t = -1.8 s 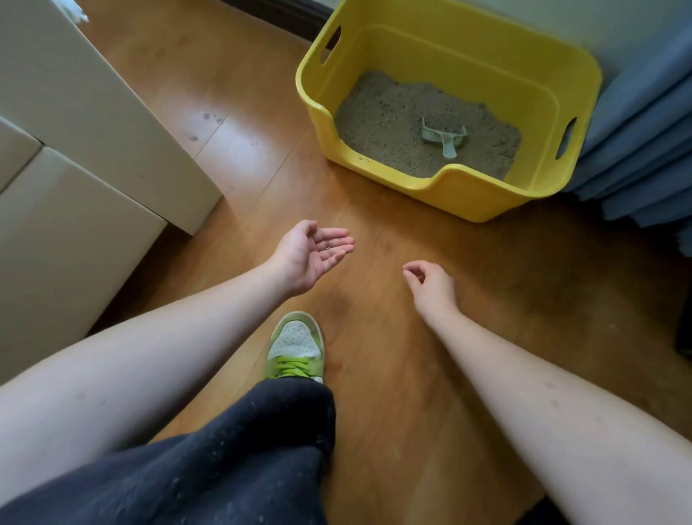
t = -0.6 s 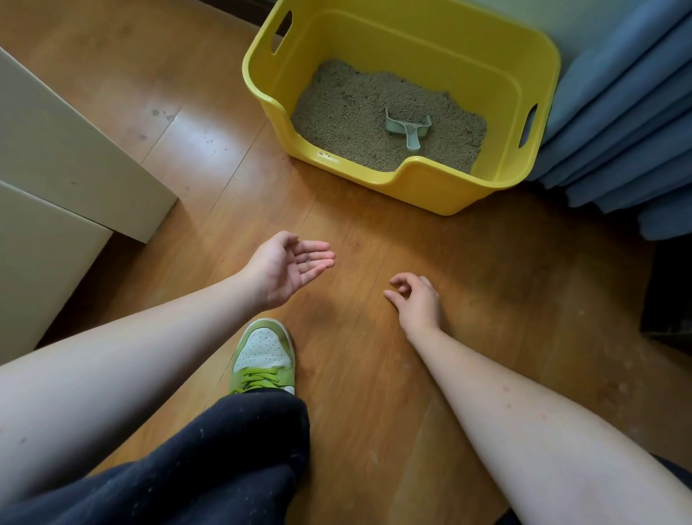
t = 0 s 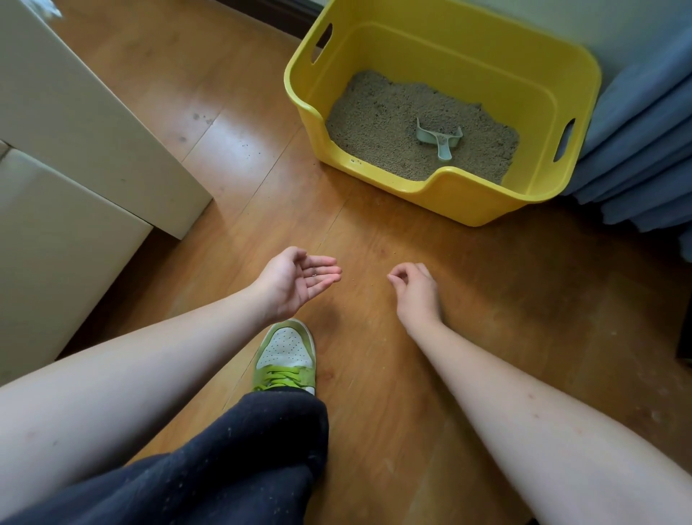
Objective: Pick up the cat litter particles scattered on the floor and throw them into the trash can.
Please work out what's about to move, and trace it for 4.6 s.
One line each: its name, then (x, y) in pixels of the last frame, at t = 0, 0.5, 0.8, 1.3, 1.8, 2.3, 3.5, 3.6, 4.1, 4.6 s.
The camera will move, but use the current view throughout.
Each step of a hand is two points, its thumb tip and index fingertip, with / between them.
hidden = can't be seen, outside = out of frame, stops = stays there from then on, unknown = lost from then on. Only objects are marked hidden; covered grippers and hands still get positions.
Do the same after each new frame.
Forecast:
cat litter particles: (307, 277) (313, 278) (292, 275) (285, 273) (328, 264) (325, 253) (321, 214) (311, 205) (254, 185) (249, 202)
left hand: (306, 257)/(336, 266) (312, 257)/(338, 265) (291, 257)/(320, 263) (283, 255)/(312, 261) (329, 246)/(344, 252) (328, 239)/(352, 244) (324, 198)/(343, 199) (312, 191)/(331, 191) (249, 168)/(276, 168) (241, 189)/(267, 188)
right hand: (393, 273)/(389, 278) (339, 255)/(337, 261) (362, 270)/(360, 268) (353, 272)/(356, 275) (344, 246)/(338, 247) (395, 255)/(401, 250) (338, 199)/(336, 201) (329, 190)/(326, 193) (307, 183)/(312, 165) (304, 177)/(316, 162)

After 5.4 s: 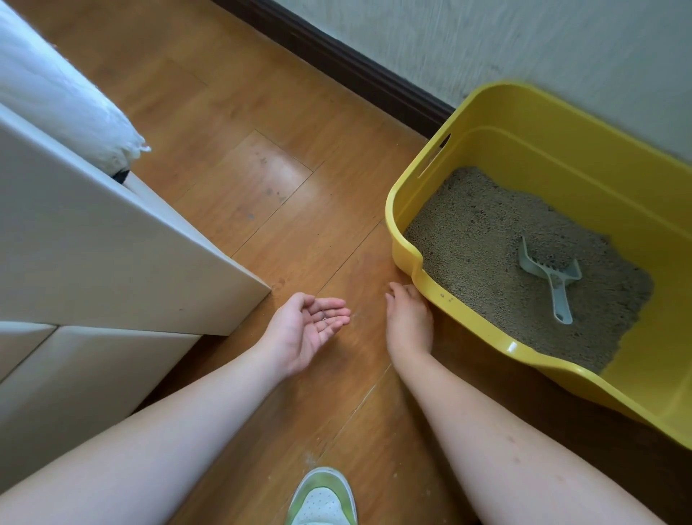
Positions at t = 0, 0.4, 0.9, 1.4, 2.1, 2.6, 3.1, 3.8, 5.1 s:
cat litter particles: (321, 320) (318, 322) (323, 327) (326, 329) (337, 339) (367, 355) (370, 357) (396, 378) outside
left hand: (315, 302)/(346, 308) (308, 306)/(340, 310) (320, 309)/(340, 313) (316, 311)/(348, 316) (330, 321)/(360, 332) (361, 335)/(391, 353) (364, 337)/(393, 352) (391, 363)/(421, 377) outside
right hand: (391, 294)/(392, 284) (391, 288)/(391, 292) (336, 315)/(334, 313) (388, 332)/(389, 334) (381, 344)/(390, 341) (432, 348)/(435, 352) (456, 332)/(461, 333) (475, 420)/(483, 410) outside

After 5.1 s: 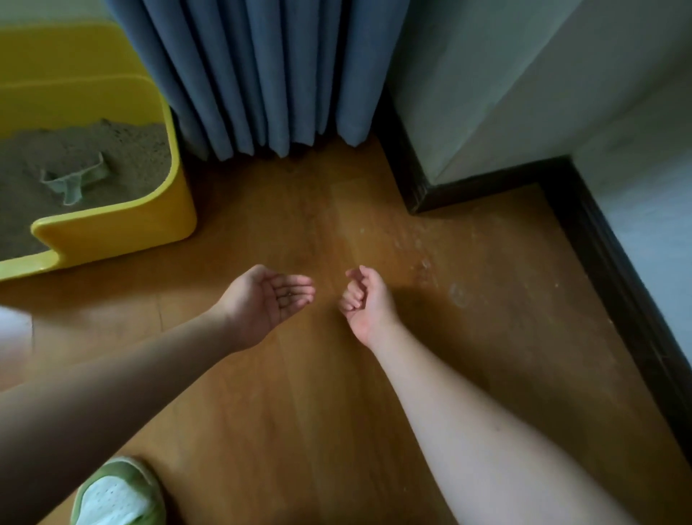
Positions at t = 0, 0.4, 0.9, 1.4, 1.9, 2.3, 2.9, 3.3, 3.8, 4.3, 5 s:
cat litter particles: (289, 294) (320, 285) (363, 236) (351, 261) (342, 258) (348, 273) (352, 278) (358, 279) (381, 286) (375, 296) (374, 319)
left hand: (278, 277)/(312, 285) (310, 267)/(344, 280) (363, 214)/(393, 236) (341, 243)/(378, 256) (331, 240)/(369, 253) (340, 258)/(373, 270) (345, 263)/(376, 275) (352, 264)/(383, 277) (375, 272)/(403, 285) (371, 281)/(396, 296) (372, 305)/(396, 322)
right hand: (360, 270)/(348, 278) (392, 260)/(382, 267) (423, 242)/(423, 235) (417, 235)/(422, 228) (418, 232)/(418, 232) (428, 257)/(425, 257) (415, 265)/(414, 267) (445, 249)/(444, 249) (454, 291)/(456, 296) (432, 288)/(430, 292) (412, 328)/(414, 327)

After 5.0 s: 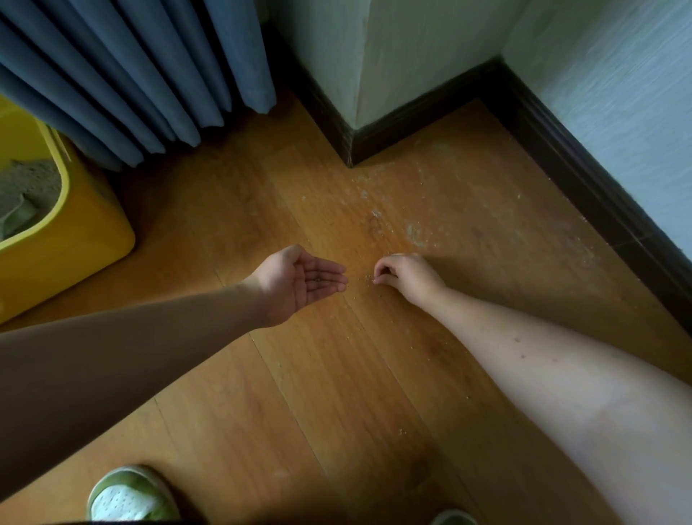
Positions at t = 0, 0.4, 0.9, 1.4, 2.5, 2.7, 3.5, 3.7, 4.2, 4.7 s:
cat litter particles: (319, 279) (314, 280) (316, 279) (319, 280) (319, 285) (320, 283) (323, 266) (321, 269) (323, 268) (325, 262)
left hand: (312, 266)/(342, 276) (307, 267)/(337, 277) (309, 266)/(339, 275) (311, 267)/(341, 276) (313, 270)/(343, 281) (314, 269)/(343, 280) (314, 253)/(345, 262) (314, 255)/(344, 265) (315, 255)/(345, 263) (317, 250)/(348, 256)
right hand: (374, 279)/(376, 278) (372, 254)/(372, 255) (377, 264)/(378, 269) (383, 252)/(392, 276) (371, 266)/(373, 270) (396, 236)/(395, 235) (397, 238)/(396, 241) (385, 250)/(388, 249) (395, 235)/(395, 236) (414, 227)/(412, 235)

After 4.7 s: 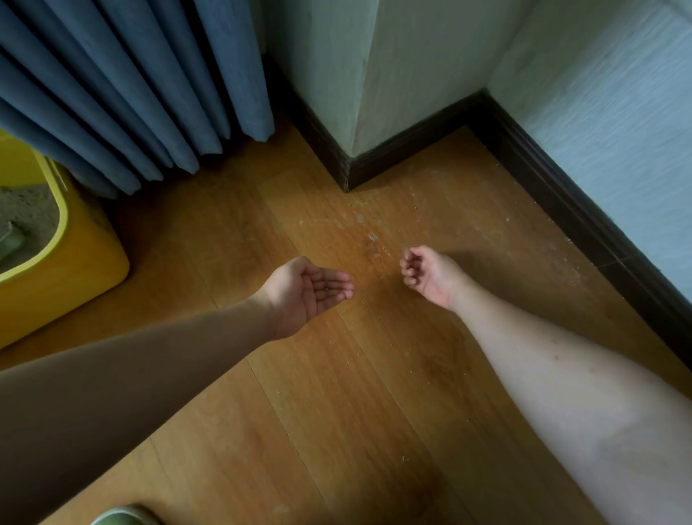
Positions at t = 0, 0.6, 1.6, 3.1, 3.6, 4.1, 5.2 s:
cat litter particles: (327, 289) (358, 279) (350, 275) (341, 211) (317, 220) (272, 217) outside
left hand: (318, 277)/(349, 283) (348, 265)/(385, 271) (339, 262)/(375, 268) (328, 193)/(371, 200) (302, 205)/(343, 208) (253, 203)/(295, 199) outside
right hand: (411, 251)/(409, 259) (420, 243)/(418, 242) (416, 220)/(412, 218) (415, 203)/(418, 201) (418, 205)/(420, 206) (331, 205)/(335, 209) outside

